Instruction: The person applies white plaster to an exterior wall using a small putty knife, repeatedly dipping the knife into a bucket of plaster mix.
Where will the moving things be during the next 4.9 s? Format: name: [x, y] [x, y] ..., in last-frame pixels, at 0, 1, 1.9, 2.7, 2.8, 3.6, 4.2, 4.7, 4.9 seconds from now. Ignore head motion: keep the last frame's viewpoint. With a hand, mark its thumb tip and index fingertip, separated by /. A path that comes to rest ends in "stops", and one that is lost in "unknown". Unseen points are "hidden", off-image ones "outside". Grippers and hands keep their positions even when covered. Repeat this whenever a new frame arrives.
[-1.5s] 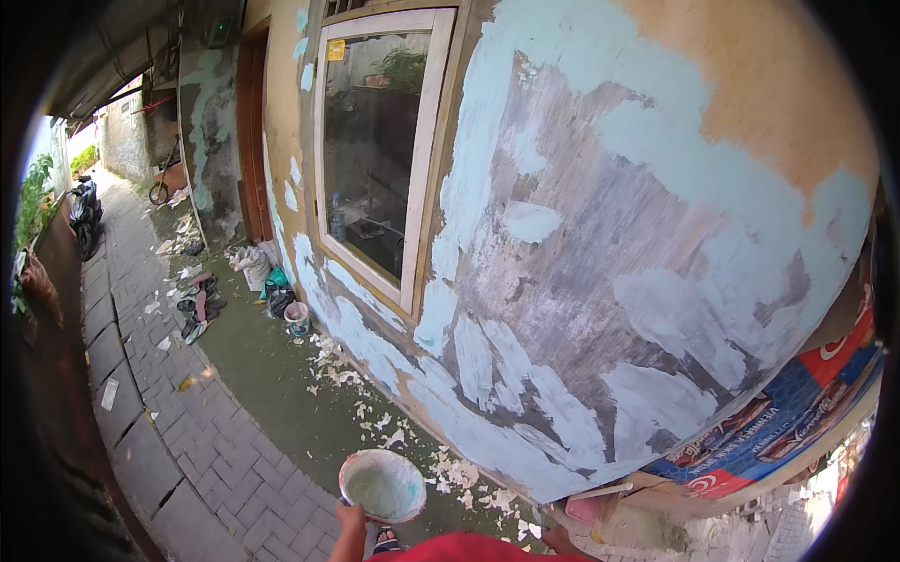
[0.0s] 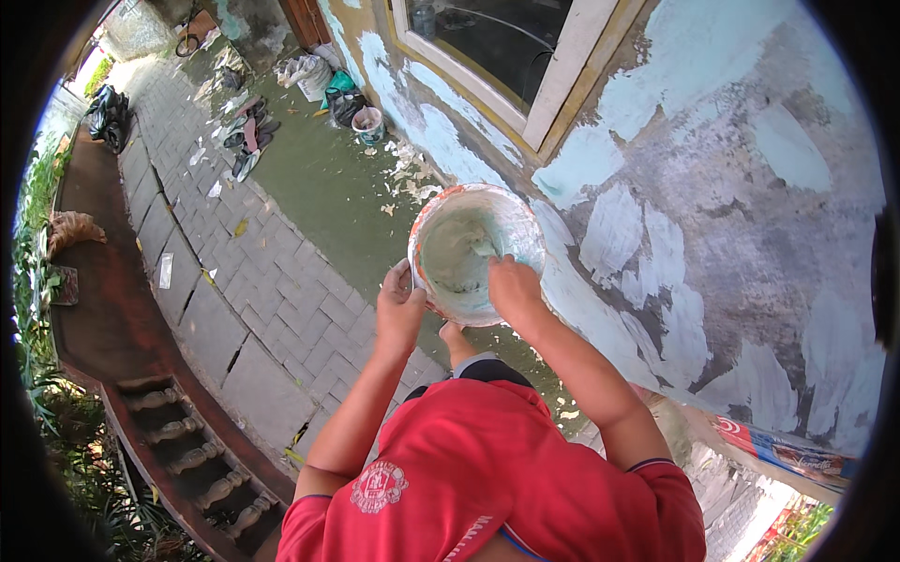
white plaster bucket: [477, 254] [471, 179] [439, 156] [433, 141] [433, 141] [411, 143] [392, 139] [404, 140] [407, 138]
small putty knife: [488, 251] [484, 197] hidden [469, 140] [473, 138] hidden hidden hidden hidden
left hand: [420, 291]/[408, 261] [420, 189]/[411, 170] [394, 156]/[390, 143] [384, 140]/[388, 137] [382, 140]/[387, 137] [370, 144]/[375, 142] [358, 143]/[360, 141] stops
right hand: [498, 275]/[497, 266] [492, 200]/[496, 209] [440, 186]/[440, 188] [485, 147]/[473, 154] [489, 146]/[476, 151] unknown

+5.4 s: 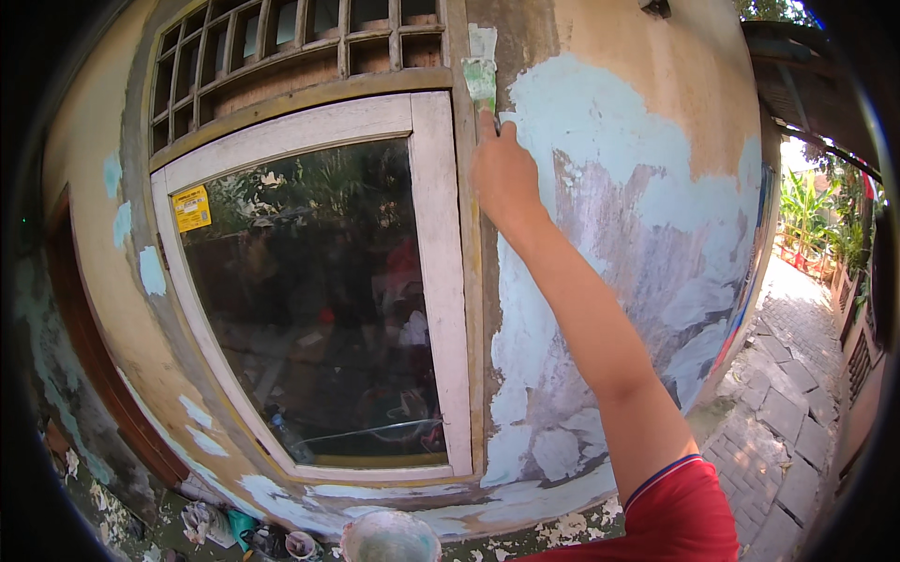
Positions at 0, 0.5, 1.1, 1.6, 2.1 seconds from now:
small putty knife: [485, 104] [477, 109] [476, 123] [488, 125] [501, 122]
right hand: [484, 152]/[490, 115] [473, 159]/[483, 116] [478, 183]/[485, 137] [489, 183]/[497, 140] [509, 171]/[507, 133]

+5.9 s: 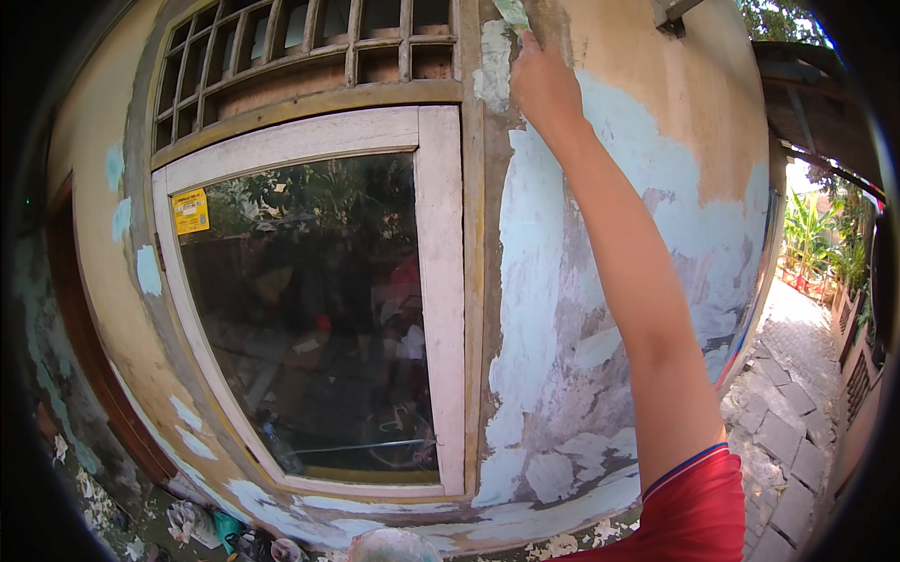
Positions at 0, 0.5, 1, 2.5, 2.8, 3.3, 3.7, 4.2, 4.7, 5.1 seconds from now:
white plaster bucket: hidden hidden [392, 553] [399, 543] [397, 538] [410, 544] [414, 545] [415, 544] [403, 538] [397, 541]
small putty knife: [522, 30] [532, 48] [512, 106] [430, 503] [416, 519] [431, 551] [422, 552] [422, 544] [441, 512] [524, 246]
right hand: [522, 58]/[529, 35] [532, 85]/[539, 57] [520, 139]/[522, 111] [456, 502]/[453, 497] [432, 525]/[428, 521] [444, 553]/[449, 555] [425, 547]/[428, 552] [433, 537]/[431, 541] [454, 510]/[442, 516] [559, 265]/[535, 260]

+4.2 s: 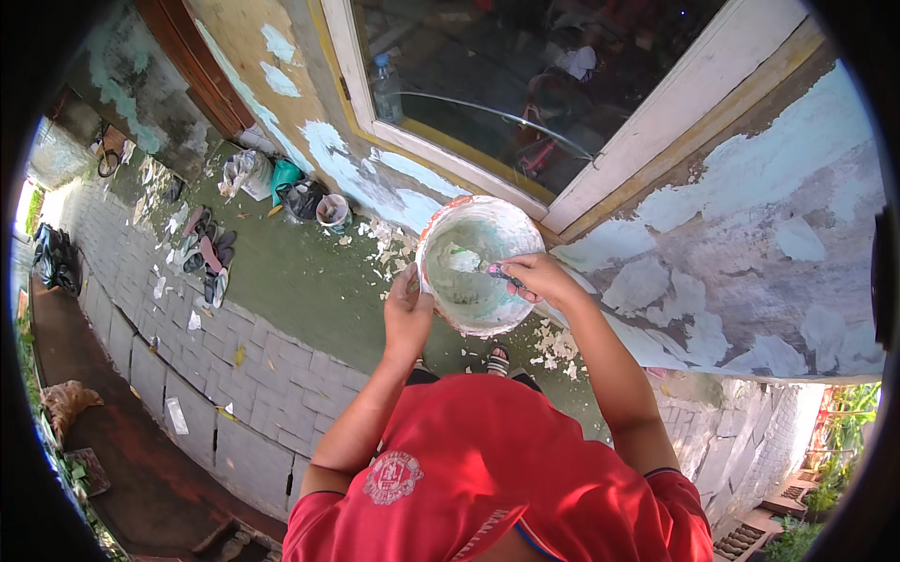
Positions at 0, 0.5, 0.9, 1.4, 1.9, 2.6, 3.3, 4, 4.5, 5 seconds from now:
white plaster bucket: [481, 266] [473, 250] [459, 247] [445, 222] [452, 217] [457, 230] [458, 235] [449, 231] [446, 224] [450, 221]
small putty knife: [487, 268] [542, 249] hidden hidden hidden hidden hidden hidden hidden hidden
left hand: [426, 289]/[414, 265] [421, 263]/[416, 256] [411, 262]/[406, 250] [397, 250]/[386, 241] [402, 249]/[393, 241] [407, 259]/[395, 248] stops
right hand: [504, 268]/[497, 269] [558, 257]/[539, 254] unknown

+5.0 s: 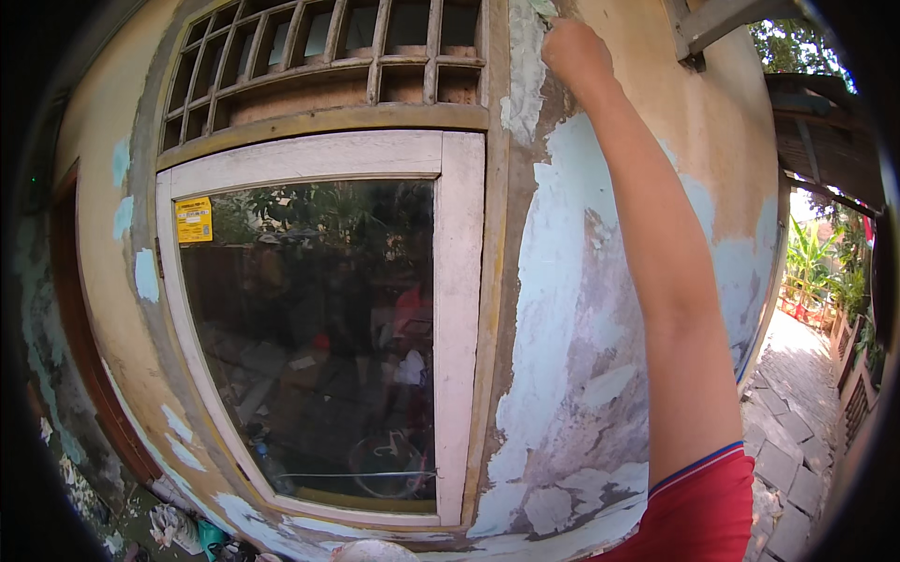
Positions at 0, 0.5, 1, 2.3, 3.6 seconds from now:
white plaster bucket: [374, 554] [378, 555] [375, 557] [376, 555] outside
small putty knife: [550, 18] [545, 11] [543, 36] [544, 62] [552, 50]
right hand: [556, 37]/[556, 36] [553, 24]/[556, 23] [551, 65]/[550, 50] [556, 92]/[551, 74] [559, 72]/[557, 62]

